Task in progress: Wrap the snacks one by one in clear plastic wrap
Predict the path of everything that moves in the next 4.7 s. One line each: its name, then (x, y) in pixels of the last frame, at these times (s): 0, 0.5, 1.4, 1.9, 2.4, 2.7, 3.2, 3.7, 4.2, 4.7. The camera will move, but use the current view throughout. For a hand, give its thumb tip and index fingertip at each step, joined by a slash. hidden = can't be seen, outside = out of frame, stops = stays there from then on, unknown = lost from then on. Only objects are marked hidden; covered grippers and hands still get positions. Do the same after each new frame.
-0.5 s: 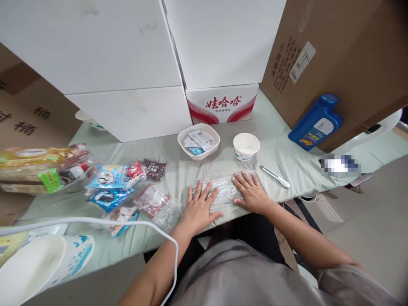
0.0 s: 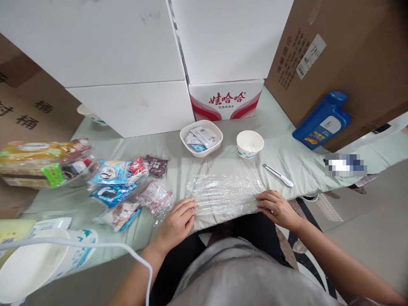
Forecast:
clear plastic wrap sheet: (225, 195) (228, 188) (228, 192) (214, 186) (222, 192) (227, 194) (225, 194) (222, 193) (226, 188) hidden
left hand: (192, 215)/(198, 216) (196, 183)/(195, 178) (243, 224)/(245, 205) (235, 214)/(240, 203) (215, 195)/(218, 195) (218, 201)/(225, 197) (218, 201)/(225, 201) (216, 199)/(221, 194) (216, 197)/(218, 195) (218, 197)/(219, 197)
right hand: (261, 208)/(257, 207) (258, 185)/(258, 182) (242, 193)/(240, 190) (216, 176)/(213, 173) (229, 191)/(226, 183) (242, 211)/(236, 208) (233, 207)/(228, 209) (219, 185)/(218, 181) (231, 187)/(226, 189) (244, 148)/(243, 149)

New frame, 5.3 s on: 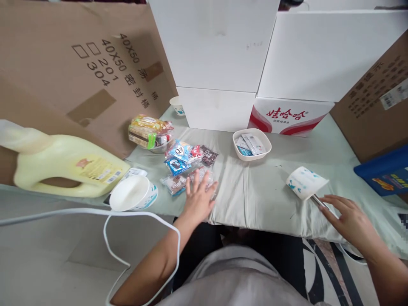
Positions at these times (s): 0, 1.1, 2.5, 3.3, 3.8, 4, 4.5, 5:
clear plastic wrap sheet: (203, 181) (247, 193) (240, 186) (231, 178) (272, 149) (281, 117) (240, 192) (240, 194)
reddish-brown snack packet: (200, 178) (246, 193) (241, 188) (240, 186) (265, 143) (266, 125) (242, 173) (258, 136)
small white paper cup with teal print: (305, 183) (287, 150) stops
left hand: (214, 197)/(219, 185) (246, 196)/(249, 188) (208, 182)/(205, 180) (228, 197)/(233, 195) (228, 195)/(232, 198) (230, 194)/(233, 195) (230, 195)/(234, 195) (231, 194)/(231, 199)
right hand: (320, 207)/(318, 200) (294, 165)/(298, 159) (270, 209)/(263, 205) (241, 195)/(244, 179) (272, 141)/(273, 145) (271, 123)/(273, 126) (246, 164)/(247, 164) (258, 137)/(256, 136)

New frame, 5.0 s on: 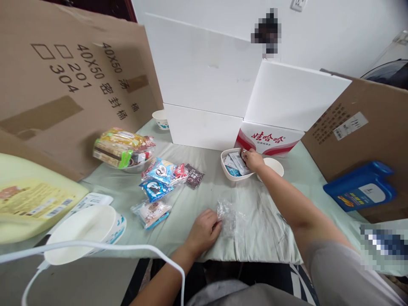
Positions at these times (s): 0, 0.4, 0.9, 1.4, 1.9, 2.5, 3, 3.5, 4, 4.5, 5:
clear plastic wrap sheet: (229, 220) (228, 222) (238, 219) (252, 226) (247, 238) (236, 225) (234, 222) (234, 219) (233, 222) (236, 225) (240, 226)
left hand: (220, 221)/(219, 227) (223, 225)/(218, 230) (212, 215)/(209, 197) (232, 250)/(236, 229) (218, 234)/(217, 241) (200, 247)/(206, 253) (206, 214)/(204, 203) (212, 208)/(211, 201) (223, 230)/(227, 210) (201, 245)/(206, 235) (206, 217)/(208, 214)
right hand: (244, 157)/(242, 156) (233, 228)/(228, 211) (270, 211)/(266, 202) (248, 264)/(246, 269) (287, 223)/(286, 227) (279, 260)/(275, 265) (264, 217)/(264, 219) (259, 211)/(259, 210) (244, 242)/(242, 218) (267, 260)/(263, 248) (275, 232)/(271, 231)

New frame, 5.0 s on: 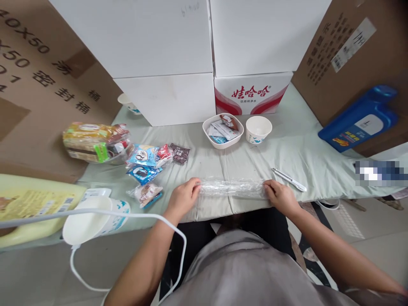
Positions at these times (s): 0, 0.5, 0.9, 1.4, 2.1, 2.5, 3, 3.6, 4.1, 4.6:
clear plastic wrap sheet: (232, 188) (230, 187) (231, 187) (245, 184) (240, 179) (237, 184) (239, 180) (236, 177) (234, 178) (229, 175)
left hand: (198, 187)/(200, 184) (233, 198)/(229, 180) (238, 209)/(236, 190) (244, 218)/(243, 191) (248, 218)/(252, 200) (236, 197)/(241, 193) (235, 187)/(238, 186) (227, 186)/(235, 172) (229, 184)/(236, 183) (223, 182)/(227, 178)
right hand: (266, 186)/(262, 186) (242, 207)/(239, 184) (265, 207)/(259, 194) (261, 188)/(256, 182) (240, 161)/(239, 158) (232, 176)/(227, 171) (245, 206)/(240, 197) (241, 177)/(236, 178) (233, 170)/(233, 169) (233, 181)/(228, 177)

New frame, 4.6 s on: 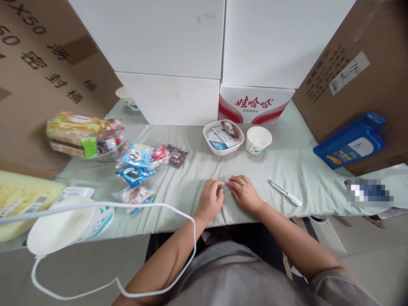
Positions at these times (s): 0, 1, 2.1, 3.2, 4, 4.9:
light blue snack packet: (137, 155) (137, 155) (174, 157) (229, 189) (232, 190) (222, 189)
clear plastic wrap sheet: (136, 156) (136, 156) (176, 157) (229, 189) (246, 189) (224, 181)
left hand: (220, 190)/(225, 186) (224, 191)/(228, 192) (174, 167)/(178, 160) (224, 198)/(216, 174) (225, 194)/(229, 190) (214, 190)/(215, 183)
right hand: (230, 190)/(225, 185) (254, 143)/(252, 141) (268, 194)/(265, 189) (262, 183)/(257, 181) (269, 193)/(267, 189) (244, 189)/(241, 180)

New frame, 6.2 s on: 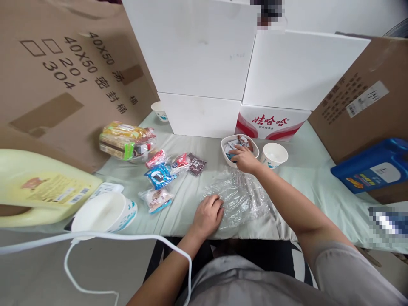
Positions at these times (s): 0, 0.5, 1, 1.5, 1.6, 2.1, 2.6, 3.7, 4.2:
clear plastic wrap sheet: (238, 199) (238, 199) (235, 197) (241, 214) (241, 214) (236, 204) (237, 203) (234, 207) (240, 212)
left hand: (221, 207)/(223, 204) (222, 207)/(223, 203) (221, 209)/(222, 205) (207, 231)/(205, 234) (208, 221)/(206, 223) (205, 195)/(204, 191) (227, 204)/(228, 201) (206, 225)/(212, 222) (208, 222)/(210, 216)
right hand: (238, 162)/(229, 163) (232, 160)/(220, 154) (243, 224)/(237, 208) (280, 241)/(276, 240) (277, 227)/(276, 227) (268, 198)/(268, 194) (266, 200)/(267, 193) (254, 237)/(251, 215) (279, 229)/(274, 228)

